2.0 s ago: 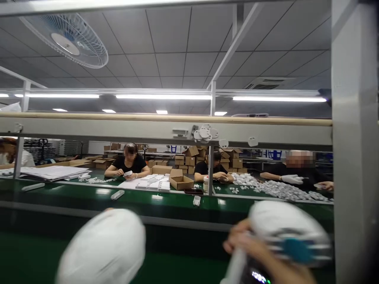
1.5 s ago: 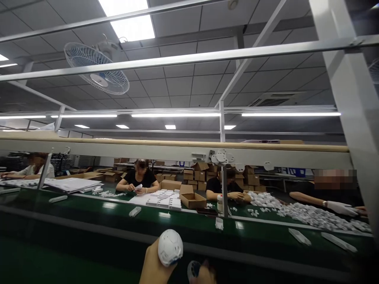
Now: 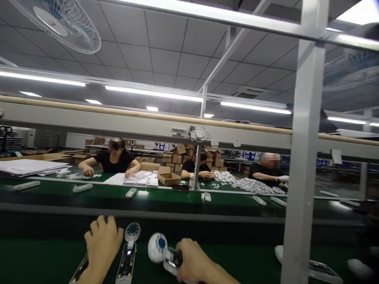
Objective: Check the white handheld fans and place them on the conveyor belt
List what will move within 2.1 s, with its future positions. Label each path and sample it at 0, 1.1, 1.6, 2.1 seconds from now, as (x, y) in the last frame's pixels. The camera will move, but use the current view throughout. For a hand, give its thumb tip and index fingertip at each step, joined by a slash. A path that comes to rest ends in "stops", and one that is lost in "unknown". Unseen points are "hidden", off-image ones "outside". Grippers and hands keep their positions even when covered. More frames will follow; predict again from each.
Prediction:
white handheld fan: (81, 267) (60, 236) stops
white handheld fan: (168, 256) (145, 209) (145, 206) (146, 206)
white handheld fan: hidden (229, 244) (212, 244) (180, 213)
left hand: (125, 231)/(119, 223) (152, 205)/(148, 197) (150, 206)/(144, 190) (151, 203)/(142, 186)
right hand: (172, 257)/(177, 261) (220, 224)/(220, 222) (203, 229)/(204, 230) (178, 209)/(173, 201)

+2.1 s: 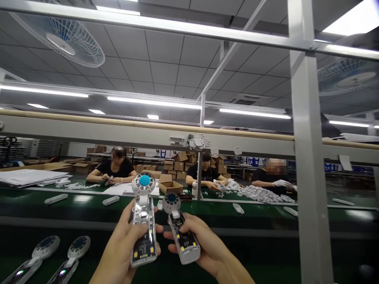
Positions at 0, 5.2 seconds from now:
white handheld fan: (181, 229) (154, 279)
right hand: (178, 224)/(173, 214) (219, 240)/(220, 236)

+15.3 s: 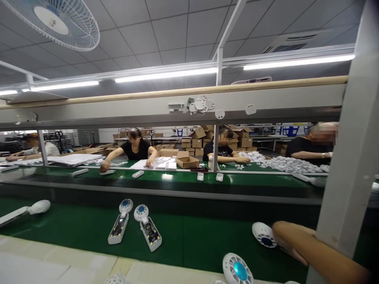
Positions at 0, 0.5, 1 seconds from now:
white handheld fan: hidden (226, 213) (198, 175)
white handheld fan: (148, 228) (137, 226) (121, 222)

